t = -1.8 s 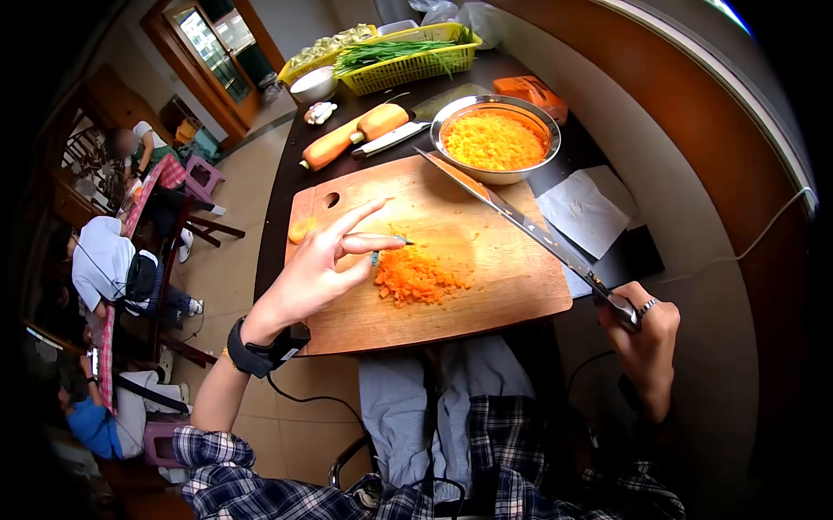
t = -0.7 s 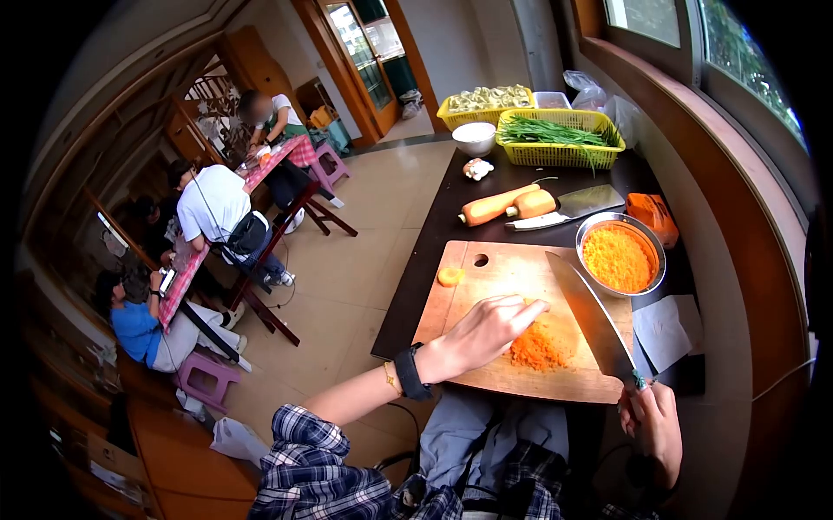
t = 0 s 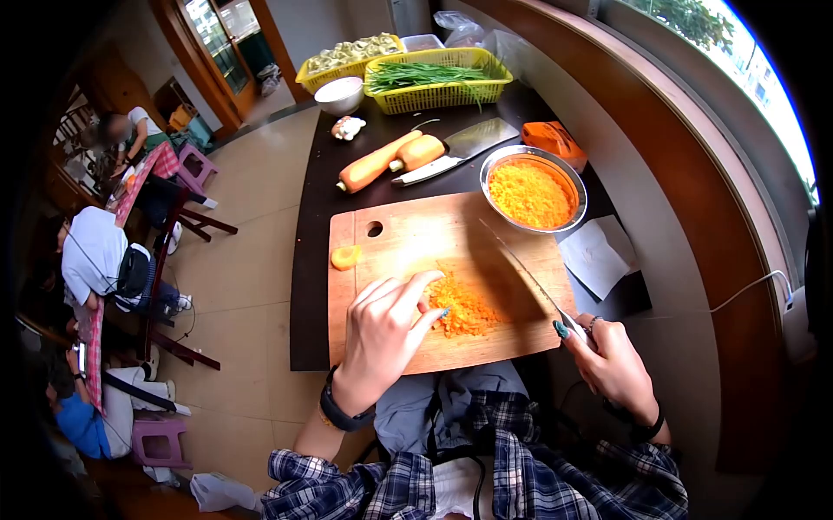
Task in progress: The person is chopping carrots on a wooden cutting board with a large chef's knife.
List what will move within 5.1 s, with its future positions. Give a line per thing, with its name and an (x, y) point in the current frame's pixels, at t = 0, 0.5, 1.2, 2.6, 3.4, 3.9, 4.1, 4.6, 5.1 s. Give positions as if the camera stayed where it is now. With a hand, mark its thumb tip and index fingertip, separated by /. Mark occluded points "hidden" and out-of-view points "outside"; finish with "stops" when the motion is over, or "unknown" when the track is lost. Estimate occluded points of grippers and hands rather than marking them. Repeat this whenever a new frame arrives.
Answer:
large chef's knife with white handle: (534, 282) (516, 272) (487, 271) (466, 251) (452, 295) (460, 281) (471, 259) (528, 297) (477, 294)
left hand: (432, 310)/(438, 271) (438, 338)/(439, 286) (419, 328)/(408, 287) (419, 340)/(408, 296) (426, 343)/(410, 302) (426, 341)/(410, 305) (422, 338)/(394, 294) (405, 326)/(395, 297) (425, 335)/(396, 291)
right hand: (564, 334)/(576, 354) (547, 326)/(564, 336) (531, 329)/(552, 333) (521, 289)/(538, 288) (527, 307)/(539, 296) (534, 301)/(542, 294) (545, 300)/(549, 316) (569, 365)/(577, 371) (485, 363)/(486, 382)

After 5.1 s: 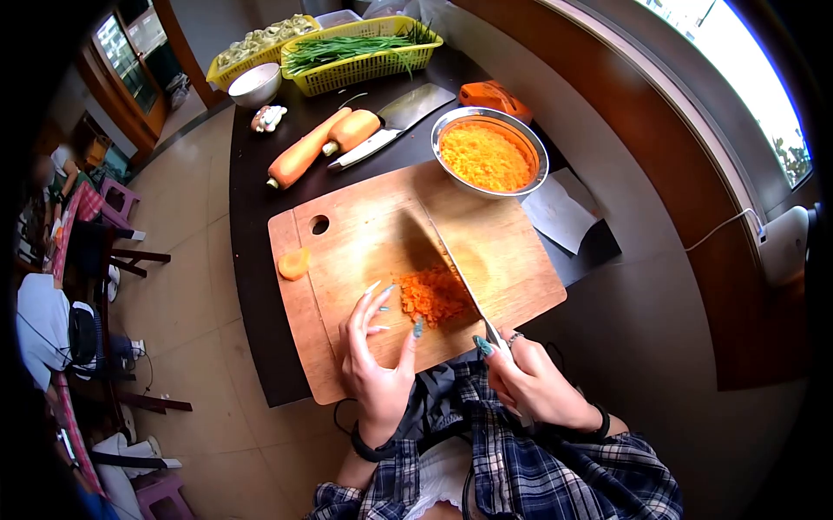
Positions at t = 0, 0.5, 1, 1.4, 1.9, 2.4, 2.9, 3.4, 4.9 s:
large chef's knife with white handle: (458, 276) (460, 256) (433, 318) (433, 302) (417, 289) (395, 285) (356, 280) (378, 274) (393, 278)
left hand: (409, 333)/(367, 292) (400, 335)/(362, 293) (357, 362)/(325, 341) (355, 364)/(322, 339) (429, 380)/(420, 351) (414, 359)/(411, 345) (360, 348)/(366, 351) (367, 349)/(363, 355) (388, 362)/(375, 356)
right hand: (487, 350)/(491, 367) (523, 327)/(524, 341) (514, 336)/(535, 341) (512, 320)/(535, 319) (497, 333)/(502, 345) (404, 405)/(411, 376) (446, 447)/(461, 425) (508, 136)/(508, 176) (509, 137)/(515, 154)

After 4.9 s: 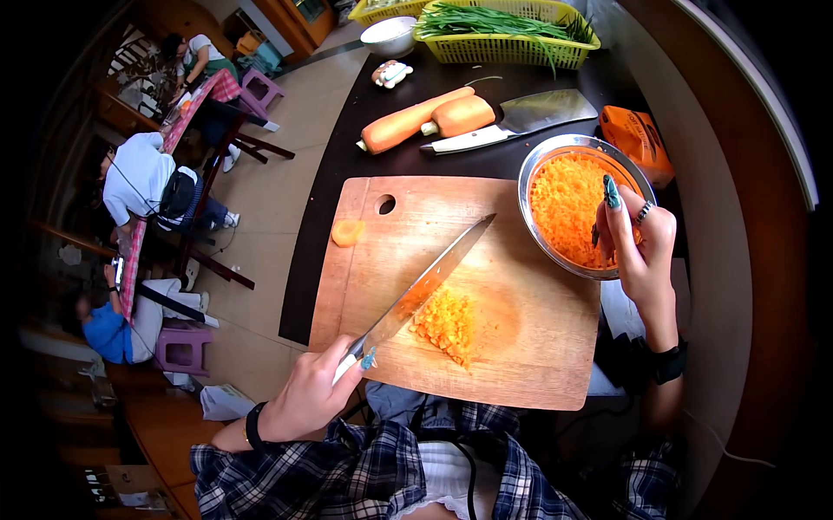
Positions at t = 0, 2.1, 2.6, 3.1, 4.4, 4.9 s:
large chef's knife with white handle: (415, 294) (416, 283) (409, 277) (413, 276) (413, 272) (390, 274)
left hand: (360, 365)/(358, 353) (359, 363)/(357, 348) (355, 358)/(350, 342) (358, 353)/(360, 346) (355, 345)/(359, 339) (341, 349)/(347, 345)

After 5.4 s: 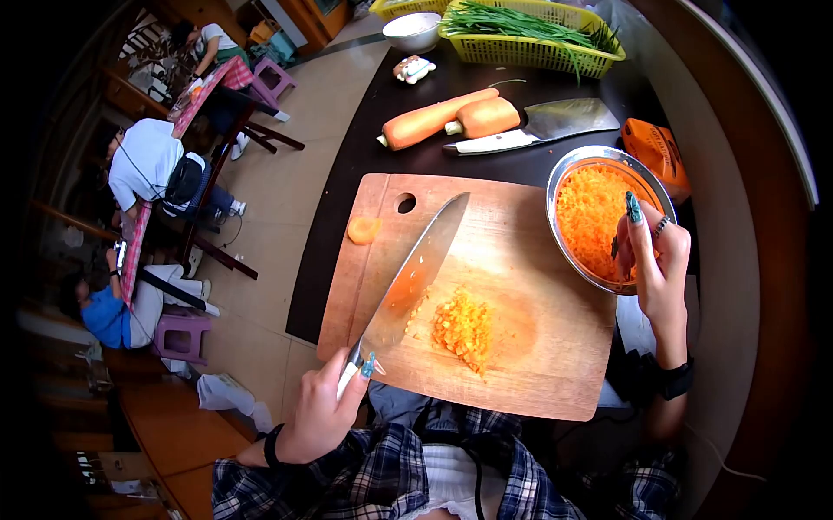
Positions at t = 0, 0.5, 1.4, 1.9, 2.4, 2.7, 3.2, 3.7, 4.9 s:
large chef's knife with white handle: (407, 283) (434, 278) (431, 281) (437, 273) (442, 288) (432, 285) (455, 310) (445, 290) (440, 288)
left hand: (361, 375)/(363, 367) (408, 366)/(400, 353) (400, 376)/(391, 358) (369, 343)/(366, 329) (363, 339)/(363, 321) (343, 334)/(346, 316) (372, 361)/(370, 338) (367, 344)/(367, 326) (362, 352)/(359, 334)

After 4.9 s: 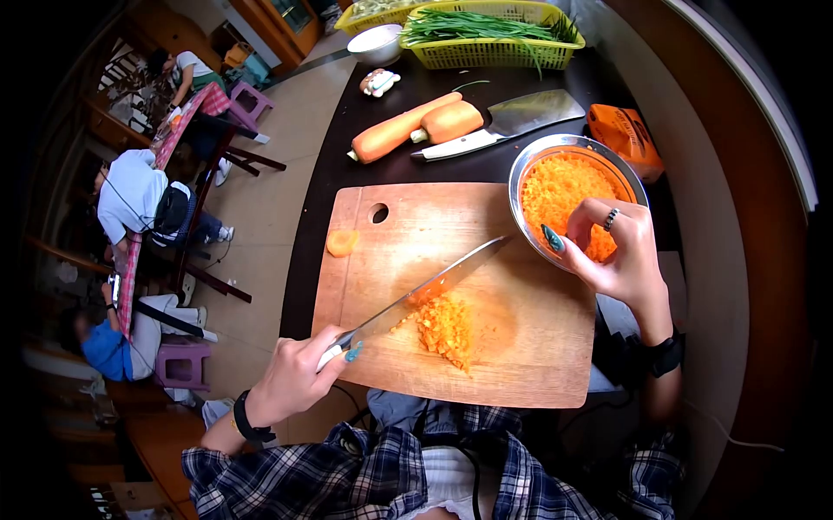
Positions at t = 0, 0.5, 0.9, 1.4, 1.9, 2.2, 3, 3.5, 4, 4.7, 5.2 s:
left hand: (347, 359)/(344, 342) (355, 363)/(351, 347) (354, 362)/(350, 347) (352, 362)/(347, 347) (353, 364)/(347, 348) (353, 363)/(349, 347) (353, 367)/(350, 355) (351, 364)/(347, 349) (352, 366)/(349, 355) (350, 367)/(351, 361) (353, 364)/(350, 352)

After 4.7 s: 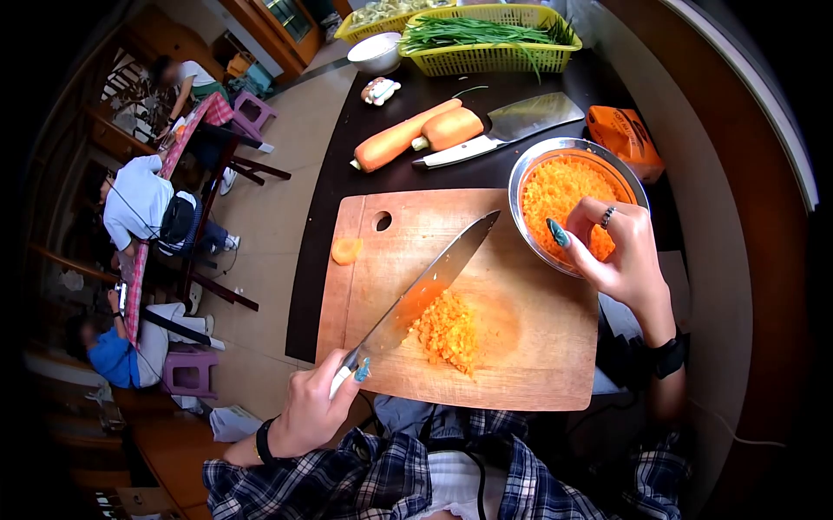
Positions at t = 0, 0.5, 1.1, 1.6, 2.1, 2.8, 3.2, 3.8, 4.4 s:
large chef's knife with white handle: (418, 291) (420, 296) (425, 303) (418, 295) (417, 288) (412, 284) (381, 272) (375, 276) (374, 263)
left hand: (355, 373)/(357, 366) (359, 370)/(355, 357) (360, 372)/(358, 361) (354, 366)/(352, 357) (350, 359)/(351, 353) (355, 360)/(349, 349) (330, 334)/(347, 348) (310, 325)/(333, 351) (314, 310)/(334, 337)
right hand: (563, 235)/(579, 238) (563, 235)/(579, 239) (562, 235)/(579, 238) (562, 235)/(579, 238) (561, 234)/(579, 236) (563, 235)/(580, 237) (540, 263)/(541, 236) (449, 327)/(415, 247) (436, 361)/(377, 307)

